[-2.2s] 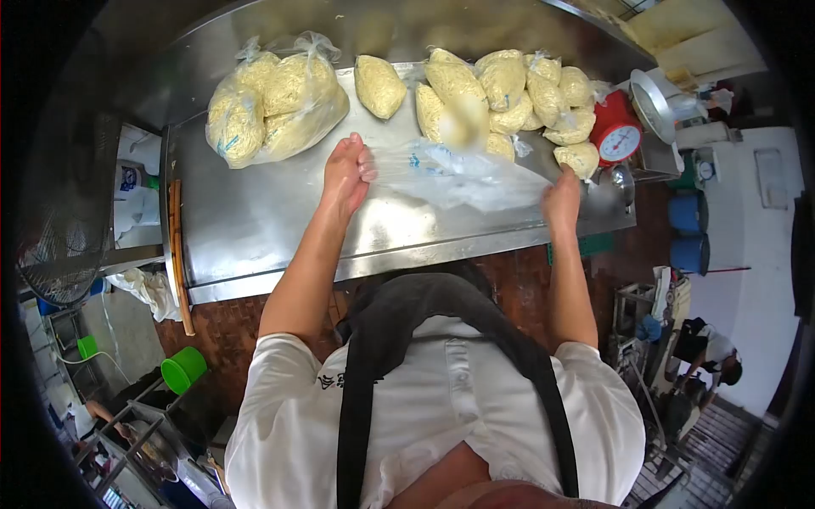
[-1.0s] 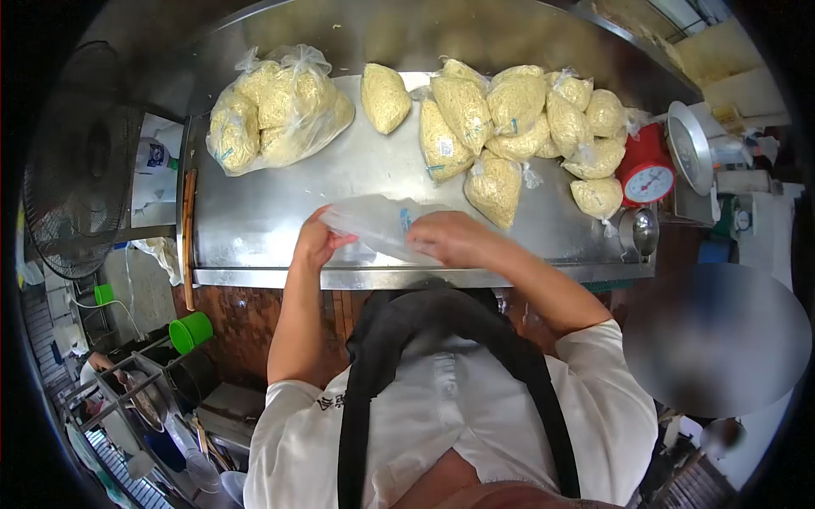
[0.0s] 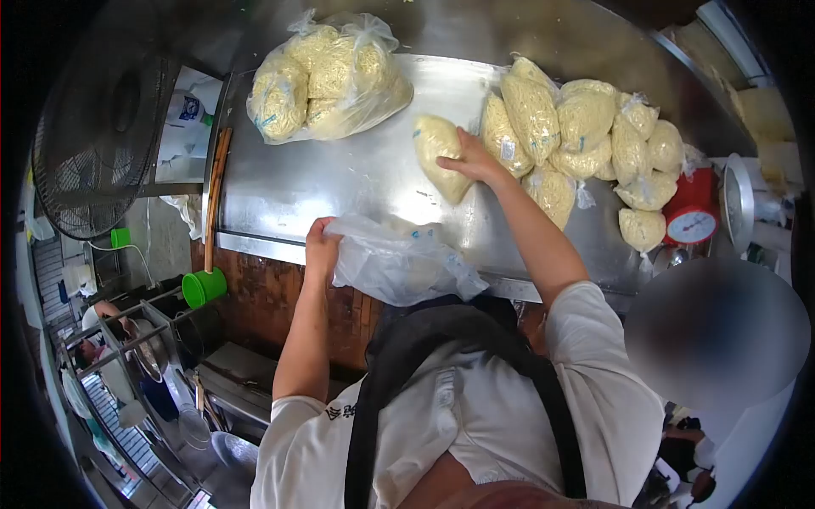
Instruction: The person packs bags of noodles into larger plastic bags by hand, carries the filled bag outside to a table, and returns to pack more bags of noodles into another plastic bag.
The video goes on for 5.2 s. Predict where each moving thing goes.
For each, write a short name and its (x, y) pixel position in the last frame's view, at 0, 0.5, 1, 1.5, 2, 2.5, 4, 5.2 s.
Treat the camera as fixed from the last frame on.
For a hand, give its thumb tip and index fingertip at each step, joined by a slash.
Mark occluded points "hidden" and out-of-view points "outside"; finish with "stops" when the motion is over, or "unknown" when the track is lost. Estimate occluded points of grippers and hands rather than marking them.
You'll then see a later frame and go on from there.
large clear plastic bag: (401, 261) (375, 260) (462, 244) (419, 210) (429, 217) (398, 200) (428, 197) (444, 236)
small bag of yellow noodles: (441, 157) (419, 185) (475, 267) (449, 215) (449, 215) (449, 215) (396, 208) (476, 208)
small bag of yellow noodles: (530, 115) (530, 115) (530, 115) (526, 111) (513, 134) (498, 153) (449, 201) hidden
left hand: (343, 235)/(339, 223) (313, 236)/(309, 228) (405, 200)/(400, 187) (348, 244)/(353, 235) (372, 209)/(362, 185) (308, 178)/(338, 166) (374, 171)/(374, 161) (388, 209)/(387, 190)
right hand: (440, 157)/(455, 126) (432, 183)/(441, 195) (507, 207)/(502, 224) (523, 102)/(556, 82) (524, 132)/(540, 110) (524, 143)/(527, 138) (523, 140)/(522, 136) (491, 226)/(494, 215)

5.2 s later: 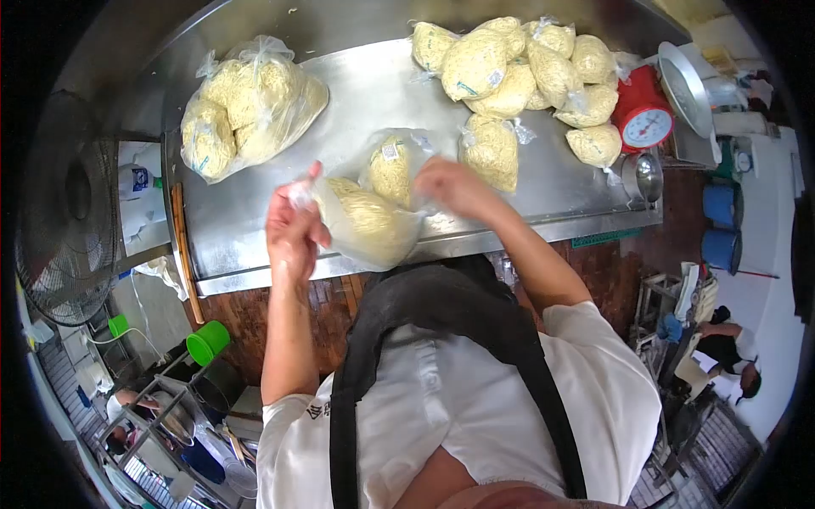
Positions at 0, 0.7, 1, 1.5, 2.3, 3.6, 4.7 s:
large clear plastic bag: (372, 206) (384, 201) (388, 197) (385, 191) (358, 210) (378, 200) (406, 165)
small bag of yellow noodles: (490, 151) (473, 155) (385, 186) (385, 186) (385, 186) (331, 236) (369, 204)
small bag of yellow noodles: (474, 66) (474, 66) (474, 66) (396, 95) (340, 126) (382, 183) (403, 137)
small bag of yellow noodles: (507, 93) (507, 93) (507, 93) (507, 93) (507, 93) (507, 93) (519, 108)
left hand: (311, 199)/(305, 182) (318, 190)/(330, 183) (310, 161)/(323, 145) (301, 204)/(310, 193) (321, 240)/(327, 237) (275, 194)/(296, 157) (310, 188)/(322, 157)
right hand: (426, 185)/(427, 174) (481, 176)/(484, 161) (394, 126)/(399, 102) (410, 99)/(413, 85) (350, 114)/(353, 112) (499, 158)/(479, 157) (560, 85)/(555, 84)

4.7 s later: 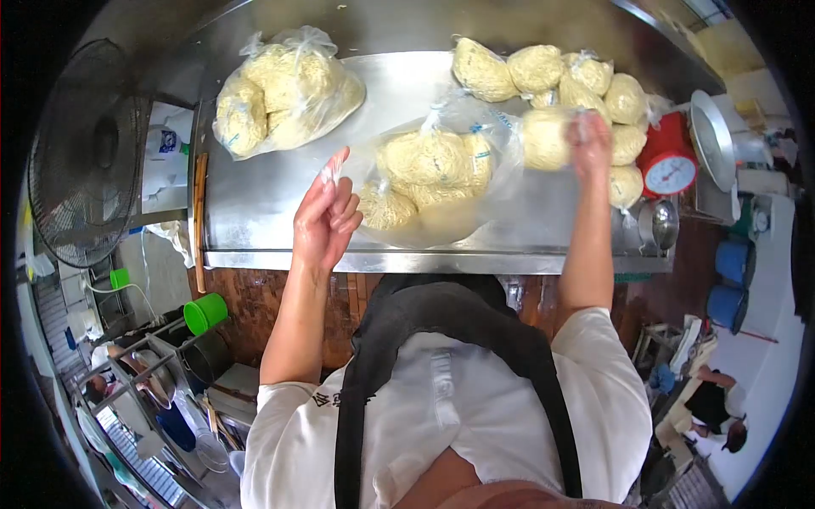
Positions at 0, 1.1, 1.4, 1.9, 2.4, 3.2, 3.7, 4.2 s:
large clear plastic bag: (427, 176) (428, 168) (426, 169) (417, 190) (452, 170) (444, 165) (425, 184) (433, 179)
small bag of yellow noodles: (548, 137) (442, 203) stops
small bag of yellow noodles: (484, 70) (480, 68) (498, 76) (390, 169) stops
small bag of yellow noodles: (581, 99) (581, 99) (581, 99) (581, 99) (556, 161) (574, 142) (435, 156) (493, 139)
left hand: (331, 182)/(348, 155) (342, 198)/(360, 182) (308, 155)/(333, 135) (318, 205)/(335, 187) (344, 191)/(357, 167) (351, 187)/(363, 166) (350, 202)/(363, 179) (360, 215)/(371, 190)
right hand: (589, 120)/(584, 119) (475, 88)/(472, 86) (544, 66)/(537, 73) (502, 170)/(511, 152) (553, 166)/(572, 137) (601, 138)/(585, 126) (438, 161)/(438, 124) (492, 136)/(489, 139)

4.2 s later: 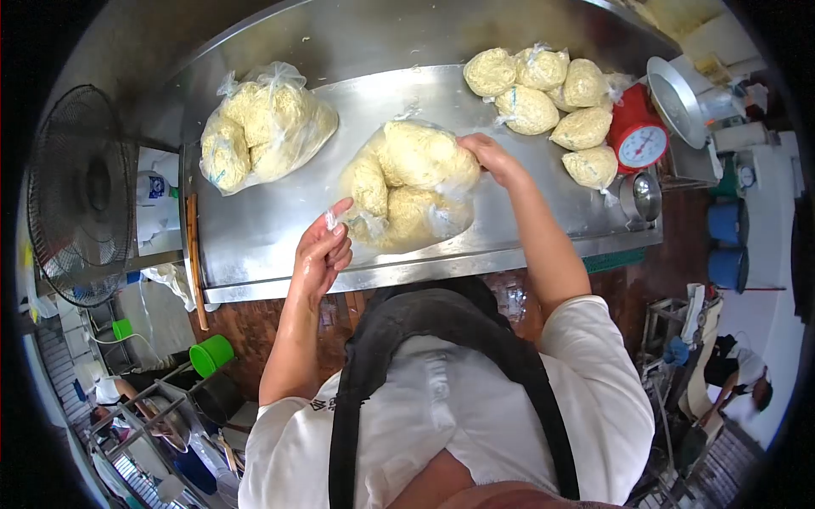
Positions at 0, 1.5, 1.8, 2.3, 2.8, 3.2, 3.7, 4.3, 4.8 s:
large clear plastic bag: (407, 186) (441, 160) (432, 161) (400, 164) (403, 170) (408, 165) (417, 159) (434, 159) (430, 167)
small bag of yellow noodles: (490, 73) (490, 73) (490, 73) (490, 73) (490, 73) (490, 73) (490, 73) (487, 81) (500, 119)
small bag of yellow noodles: (526, 109) (526, 109) (526, 104) (488, 134) (399, 170) (388, 162) (389, 164) (396, 204) (396, 204)
left hand: (342, 225)/(351, 203) (350, 187)/(363, 165) (349, 186)/(361, 170) (319, 162)/(344, 146) (358, 209)/(366, 194) (325, 177)/(349, 161) (333, 156)/(354, 143) (346, 188)/(353, 168) (351, 198)/(357, 175)
right hand: (457, 138)/(457, 143) (520, 128)/(517, 114) (530, 109)/(524, 105) (553, 125)/(537, 127) (399, 150)/(395, 135) (384, 146)/(383, 127) (369, 201)/(367, 176) (480, 91)/(480, 62) (494, 127)/(500, 95)

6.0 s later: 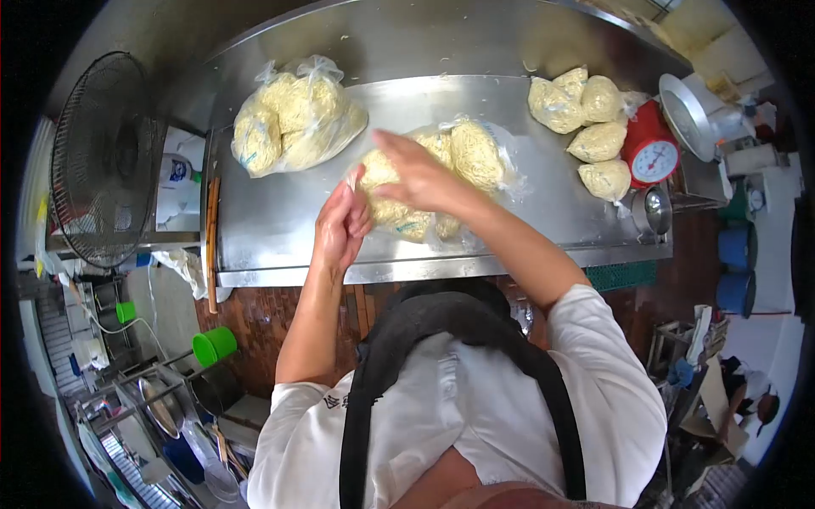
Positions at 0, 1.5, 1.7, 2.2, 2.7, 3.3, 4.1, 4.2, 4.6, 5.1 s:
large clear plastic bag: (436, 181) (466, 207) (504, 225) (701, 310) (752, 279) (778, 257) (790, 260) (790, 264) (791, 280) (786, 324)
left hand: (346, 183)/(365, 168) (385, 180)/(407, 184) (422, 186)/(452, 190) (646, 247)/(650, 248) (719, 233)/(718, 240) (763, 225)/(760, 230) (783, 236)/(781, 241) (784, 241)/(782, 246) (786, 262)/(784, 268) (785, 306)/(782, 311)
right hand: (387, 183)/(386, 131) (525, 213)/(519, 197) (554, 227)/(552, 204) (755, 330)/(758, 308) (786, 279)/(786, 270) (796, 256)/(795, 251) unknown

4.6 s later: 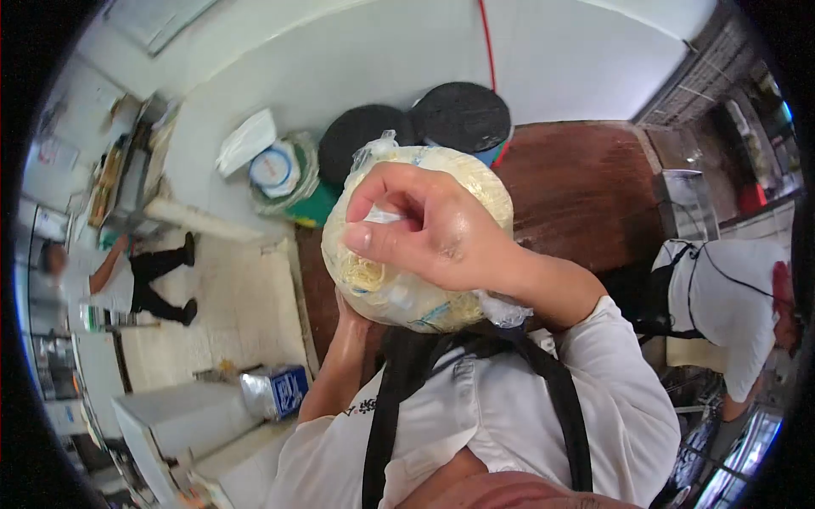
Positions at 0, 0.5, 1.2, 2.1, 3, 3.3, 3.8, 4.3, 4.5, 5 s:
large clear plastic bag: (415, 237) (575, 54) (668, 38) (729, 81) (750, 122) (758, 132) (762, 129) (763, 125) (762, 122) (759, 112)
left hand: (344, 248)/(371, 227) (506, 55)/(517, 60) (637, 28)/(642, 37) (714, 73)/(716, 80) (742, 117)/(743, 123) (750, 125)/(751, 130) (755, 124)/(755, 128) (757, 121)/(757, 124) (757, 118)/(757, 121) (754, 109)/(754, 111)
right hand: (358, 243)/(369, 226) (581, 5)/(580, 9) (673, 14)/(673, 19) (732, 66)/(732, 69) (752, 112)/(752, 115) (761, 122)/(761, 124) (764, 121)/(764, 123) (766, 119)/(765, 121) (765, 116)/(764, 118) (761, 107)/(760, 109)

